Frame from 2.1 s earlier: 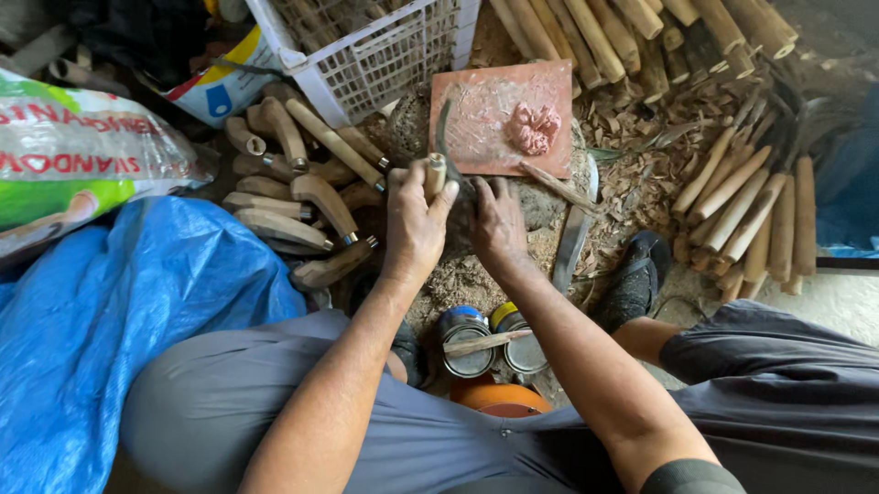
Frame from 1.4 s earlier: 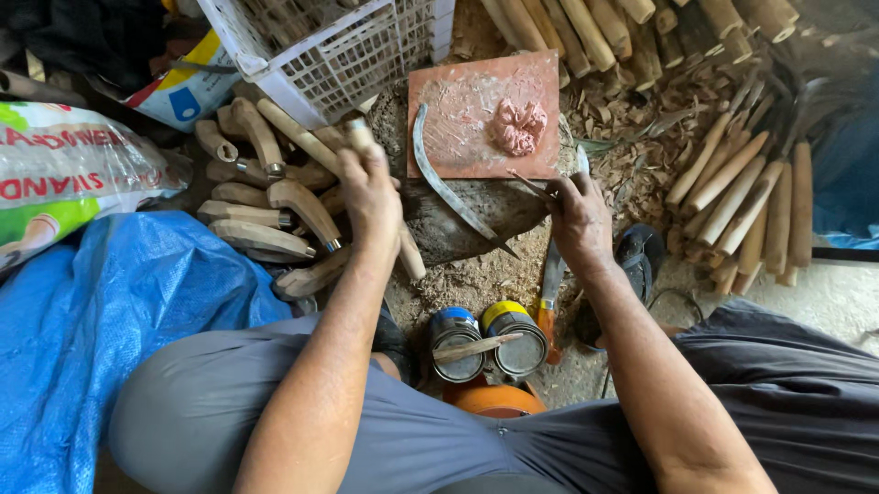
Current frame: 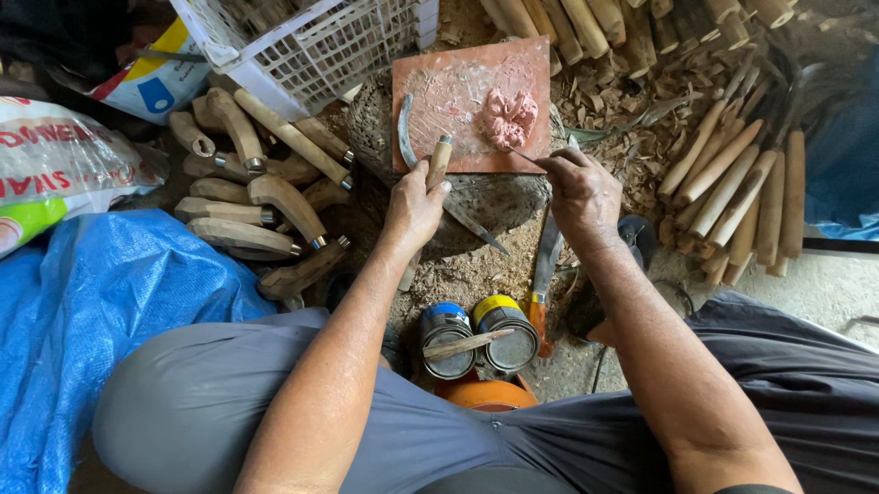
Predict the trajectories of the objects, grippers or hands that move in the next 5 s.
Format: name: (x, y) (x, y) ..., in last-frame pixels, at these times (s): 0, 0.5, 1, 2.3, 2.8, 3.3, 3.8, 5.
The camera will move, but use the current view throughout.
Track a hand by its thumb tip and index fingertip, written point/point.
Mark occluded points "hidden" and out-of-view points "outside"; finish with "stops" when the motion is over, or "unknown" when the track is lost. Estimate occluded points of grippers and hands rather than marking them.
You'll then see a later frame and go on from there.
straight wooden handle with metal ferrule: (424, 210) (439, 181) (471, 168) (477, 171) (478, 172) (489, 170) (481, 155) (489, 166)
narrow putty spatula stick: (541, 163) (549, 168) (587, 182) (561, 184) (591, 191) (584, 206) (598, 191) (597, 188)
left hand: (447, 185)/(435, 173) (459, 173)/(452, 159) (493, 183)/(492, 137) (511, 186)/(497, 136) (507, 183)/(502, 141) (509, 190)/(514, 146) (498, 173)/(498, 123) (496, 178)/(503, 136)
right hand: (544, 167)/(538, 164) (554, 178)/(553, 158) (607, 201)/(594, 174) (568, 223)/(559, 182) (612, 219)/(588, 188) (606, 226)/(594, 195) (610, 217)/(612, 178) (612, 220)/(588, 185)

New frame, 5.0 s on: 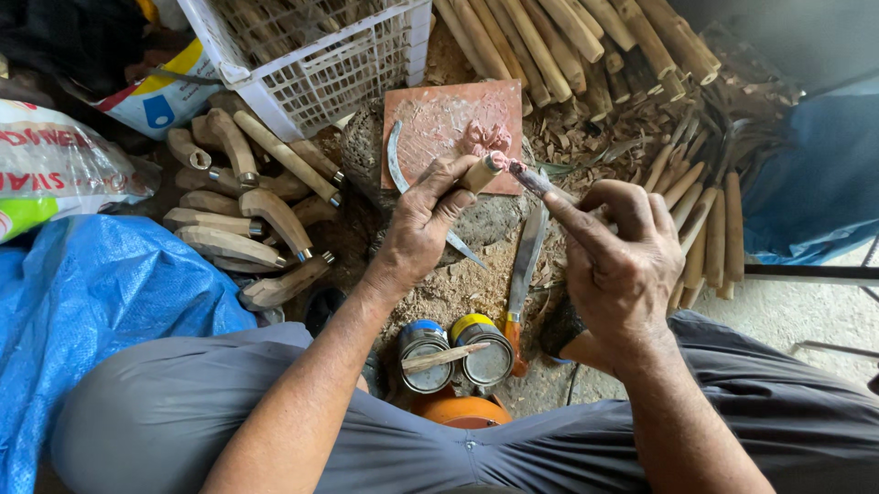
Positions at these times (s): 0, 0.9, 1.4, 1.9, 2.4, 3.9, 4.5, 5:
straight wooden handle with metal ferrule: (467, 184) (471, 190) (420, 184) (416, 174) (411, 182) (453, 176) (410, 173) (391, 174)
narrow putty spatula stick: hidden hidden hidden (521, 188) (509, 181) hidden (520, 195) (492, 182)
left hand: (473, 194)/(479, 158) (472, 197)/(482, 167) (418, 162)/(436, 138) (429, 184)/(424, 149) (424, 181)/(423, 155) (471, 193)/(462, 157) (422, 158)/(416, 137) (399, 160)/(392, 133)
right hand: (570, 229)/(549, 198) (567, 219)/(557, 188) (571, 205)/(564, 185) (526, 196)/(514, 181) (519, 193)/(510, 182) (510, 215)/(502, 180) (526, 209)/(524, 181) (513, 195)/(507, 181)

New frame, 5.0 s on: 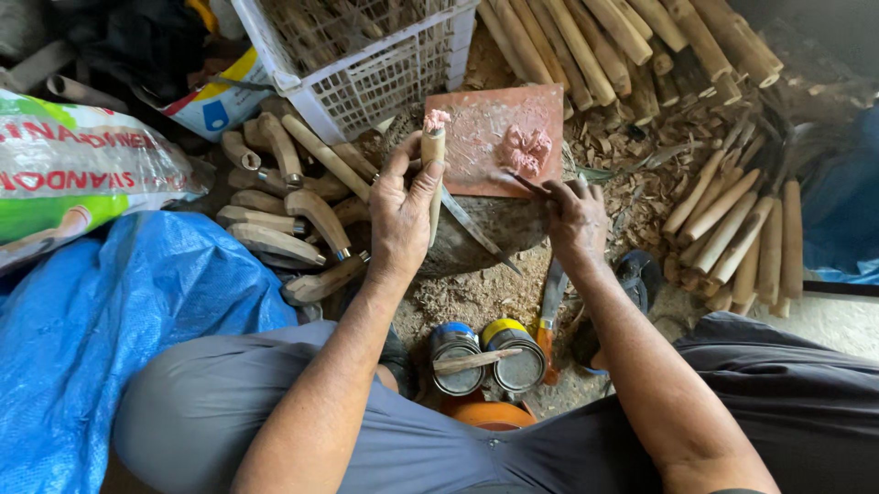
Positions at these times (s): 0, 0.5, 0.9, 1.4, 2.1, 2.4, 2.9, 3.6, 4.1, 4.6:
straight wooden handle with metal ferrule: (433, 178) (434, 176) (432, 170) (440, 164) (487, 195) (499, 203) (507, 208) (505, 204) (512, 209) (502, 208)
curved sickle blade: (452, 206) (452, 206) (453, 208) (521, 77) (807, 246) (805, 243) (795, 224) (773, 236) (776, 246) (780, 239)
narrow putty spatula stick: (538, 189) (557, 210) stops
left hand: (441, 164)/(434, 137) (438, 163)/(435, 136) (439, 162)/(435, 134) (446, 165)/(451, 145) (509, 209)/(507, 171) (518, 221)/(518, 183) (519, 226)/(530, 193) (516, 225)/(525, 188) (513, 227)/(534, 189) (525, 223)/(522, 196)
right hand: (552, 200)/(546, 185) (500, 231)/(509, 211) (487, 237)/(497, 221) (544, 171)/(549, 159) (666, 197)/(690, 183) (661, 192)/(686, 180) (650, 186)/(672, 180) (671, 197)/(694, 183) (638, 197)/(658, 188) (707, 171)/(727, 174)

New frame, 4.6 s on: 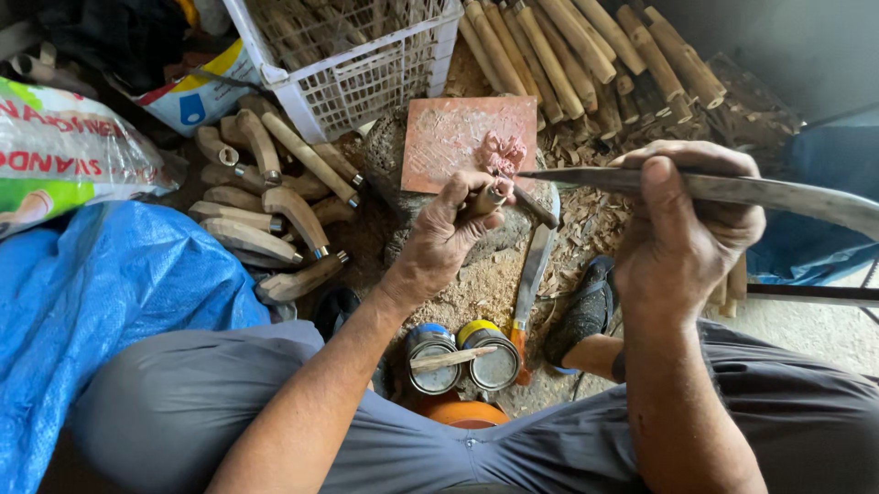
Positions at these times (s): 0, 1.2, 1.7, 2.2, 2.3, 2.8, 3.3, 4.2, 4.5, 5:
straight wooden handle with metal ferrule: (482, 203) (485, 199) (490, 204) (491, 202) (492, 204) (488, 202) (497, 213) (503, 214) (503, 212) (496, 209)
curved sickle blade: (728, 189) (714, 208) (740, 193) (738, 185) (738, 185) (731, 193) (722, 200) (740, 193) (744, 207) (728, 200)
left hand: (504, 218)/(502, 192) (503, 215)/(504, 174) (499, 219)/(511, 190) (502, 222)/(512, 197) (504, 221)/(512, 191) (498, 221)/(510, 183) (502, 229)/(515, 192) (510, 233)/(523, 196) (508, 234)/(524, 199) (508, 228)/(512, 188)
right hand: (666, 166)/(682, 169) (629, 190)/(653, 178) (667, 179)/(686, 180) (662, 171)/(680, 173) (661, 171)/(677, 174) (684, 175)/(703, 171) (615, 190)/(634, 184) (657, 180)/(678, 178) (679, 188)/(702, 186) (661, 187)/(681, 184)

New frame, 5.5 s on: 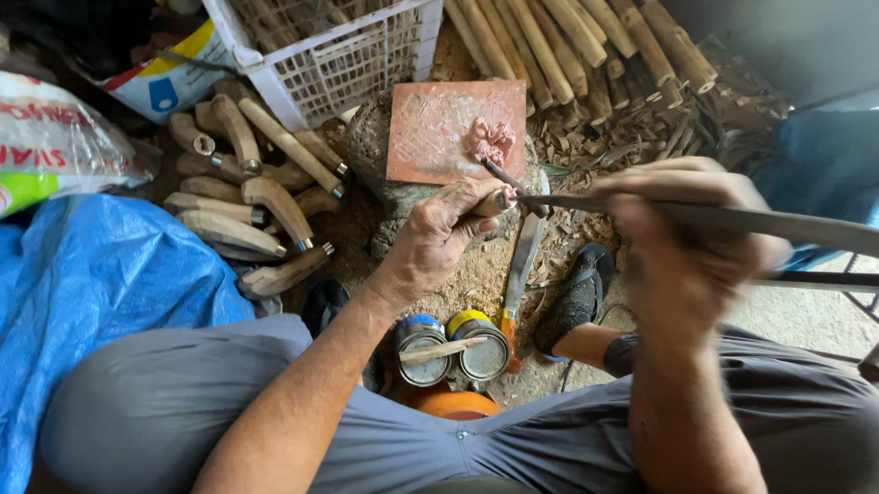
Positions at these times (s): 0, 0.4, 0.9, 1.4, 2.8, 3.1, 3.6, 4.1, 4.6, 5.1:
straight wooden handle with metal ferrule: (486, 204) (466, 204) (480, 200) (486, 200) stops
curved sickle blade: (728, 220) (733, 202) (722, 236) (743, 199) (763, 228) (727, 232) (728, 214) (751, 211) (725, 217) (735, 207)
right hand: (647, 194)/(666, 194) (663, 184)/(688, 185) (593, 211)/(616, 199) (696, 177)/(714, 179) (716, 202)/(741, 200) (654, 221)/(675, 208) (666, 196)/(683, 192) (692, 195)/(711, 189) (630, 200)/(654, 192) (685, 191)/(705, 186)

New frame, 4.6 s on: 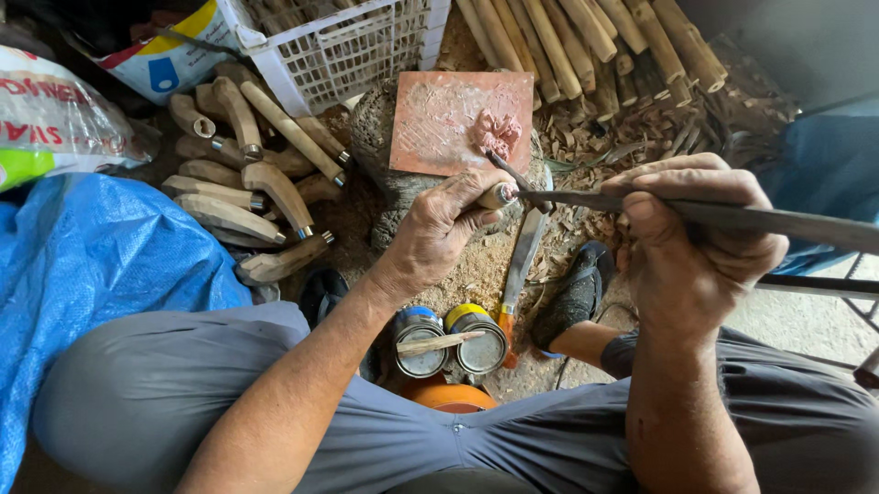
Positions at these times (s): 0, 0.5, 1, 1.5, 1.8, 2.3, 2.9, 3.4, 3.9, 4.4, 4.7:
straight wooden handle with metal ferrule: (490, 196) (492, 195) (492, 194) (493, 194) (492, 192) (493, 193) (483, 192) (441, 164) (432, 158) (424, 160) (411, 187)
curved sickle blade: (735, 218) (744, 208) (737, 205) (735, 219) (733, 221) (734, 228) (712, 224) (679, 158) (631, 168) (627, 128) (495, 196)
left hand: (496, 217)/(508, 174) (501, 219)/(515, 174) (498, 217)/(515, 173) (499, 217)/(516, 173) (498, 216)/(514, 172) (499, 217)/(511, 170) (487, 209)/(501, 169) (455, 170)/(459, 142) (446, 165)/(450, 139) (434, 160)/(431, 141) (419, 154)/(415, 140)
right hand: (638, 197)/(663, 190) (694, 190)/(715, 186) (679, 188)/(701, 191) (674, 198)/(692, 191) (670, 199)/(690, 193) (675, 209)/(699, 195) (614, 205)/(636, 195) (630, 135)/(631, 133) (573, 152)/(578, 146) (577, 164)/(571, 167) (521, 210)/(526, 188)

